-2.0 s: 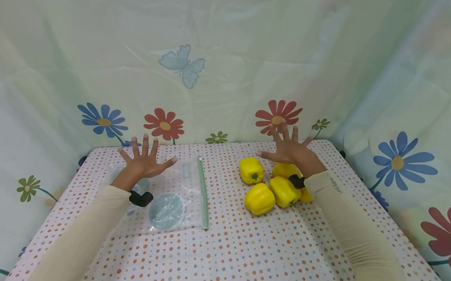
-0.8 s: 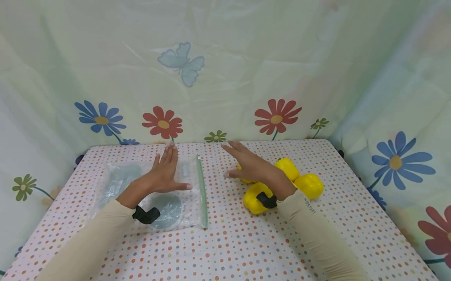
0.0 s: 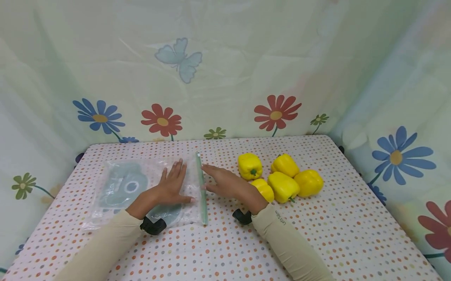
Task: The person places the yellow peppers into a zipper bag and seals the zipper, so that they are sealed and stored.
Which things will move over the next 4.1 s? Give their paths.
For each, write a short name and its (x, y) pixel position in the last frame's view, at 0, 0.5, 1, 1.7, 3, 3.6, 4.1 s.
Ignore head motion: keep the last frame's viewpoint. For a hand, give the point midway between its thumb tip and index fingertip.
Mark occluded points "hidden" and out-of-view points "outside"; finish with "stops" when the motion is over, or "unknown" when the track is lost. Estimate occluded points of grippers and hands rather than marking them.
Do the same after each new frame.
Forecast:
left hand: (199, 181) (198, 183) (201, 182) (190, 183) (200, 206) (185, 190) (185, 190)
right hand: (212, 177) (214, 186) (212, 187) (213, 190) (213, 191) (214, 190) (214, 179)

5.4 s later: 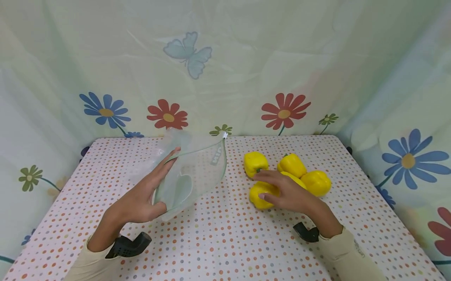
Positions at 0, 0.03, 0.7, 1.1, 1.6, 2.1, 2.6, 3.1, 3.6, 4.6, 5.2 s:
clear zipper bag with green seal: (180, 175) (181, 175) (187, 175) (191, 178) (195, 180) (195, 182) (196, 183) stops
yellow bell pepper: (262, 195) (262, 195) (261, 196) (259, 189) (266, 173) (253, 177) (230, 196) (222, 200) (219, 199) (216, 195) (219, 193)
left hand: (181, 178) (180, 178) (183, 181) (188, 183) (192, 185) (196, 187) (200, 190) (201, 192) (200, 191) (201, 192) (205, 193)
right hand: (267, 187) (267, 188) (268, 191) (268, 184) (278, 172) (271, 173) (245, 189) (235, 194) (229, 194) (226, 189) (231, 187)

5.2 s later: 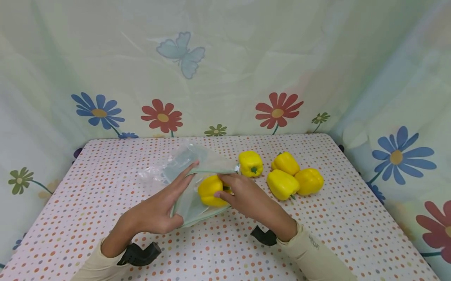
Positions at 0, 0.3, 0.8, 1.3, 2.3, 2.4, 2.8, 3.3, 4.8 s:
yellow bell pepper: (214, 191) (204, 185) (197, 176) (196, 175) (196, 176) (196, 175) (196, 176) (196, 176) (200, 178)
left hand: (201, 192) (199, 191) (188, 185) (185, 183) (186, 184) (186, 182) (186, 184) (186, 184) (198, 179)
right hand: (226, 185) (225, 182) (226, 186) (246, 162) (255, 159) (255, 160) (253, 161) (252, 162) (264, 161)

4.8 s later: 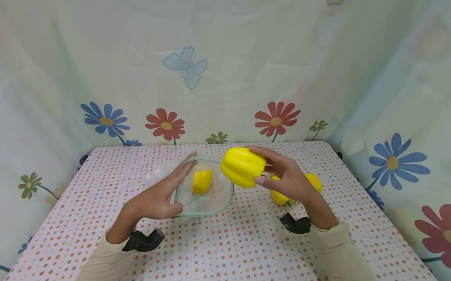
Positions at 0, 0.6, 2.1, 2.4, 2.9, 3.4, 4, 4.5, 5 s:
clear zipper bag with green seal: (199, 190) (190, 188) (189, 188) (190, 188) (190, 187) (191, 187) (190, 188) (198, 187) (197, 187)
yellow bell pepper: (202, 180) (197, 182) hidden hidden hidden hidden (193, 174) stops
yellow bell pepper: (243, 167) (221, 182) (207, 177) (207, 179) (208, 181) (211, 181) (209, 178) (204, 187) (202, 187)
right hand: (263, 164) (241, 178) (223, 178) (222, 181) (222, 181) (223, 181) (227, 177) (235, 189) (264, 190)

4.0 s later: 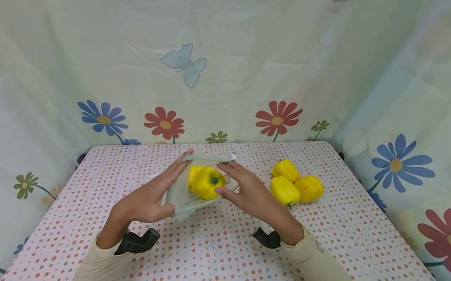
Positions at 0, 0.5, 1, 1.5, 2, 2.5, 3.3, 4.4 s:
yellow bell pepper: (209, 183) (203, 191) stops
yellow bell pepper: (285, 190) (285, 190) (285, 190) (285, 190) (285, 190) (285, 190) (270, 191) (265, 181)
right hand: (227, 179) (235, 192) (265, 193) (279, 202) (308, 196) (304, 191) (288, 187) (281, 173)

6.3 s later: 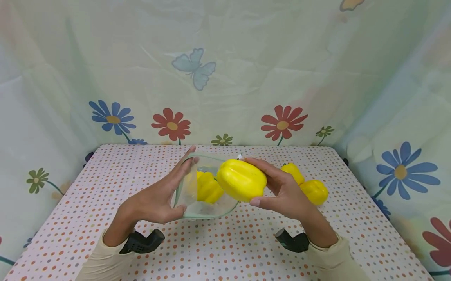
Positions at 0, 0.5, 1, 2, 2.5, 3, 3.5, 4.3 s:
yellow bell pepper: (209, 189) hidden hidden hidden (207, 178) (206, 180) (206, 185) (206, 185)
yellow bell pepper: (241, 180) (222, 187) (218, 184) (211, 189) (210, 195) (210, 198) (207, 206) (207, 207)
right hand: (257, 180) (237, 186) (231, 183) (232, 184) (243, 192) (259, 190) (268, 189) (307, 184)

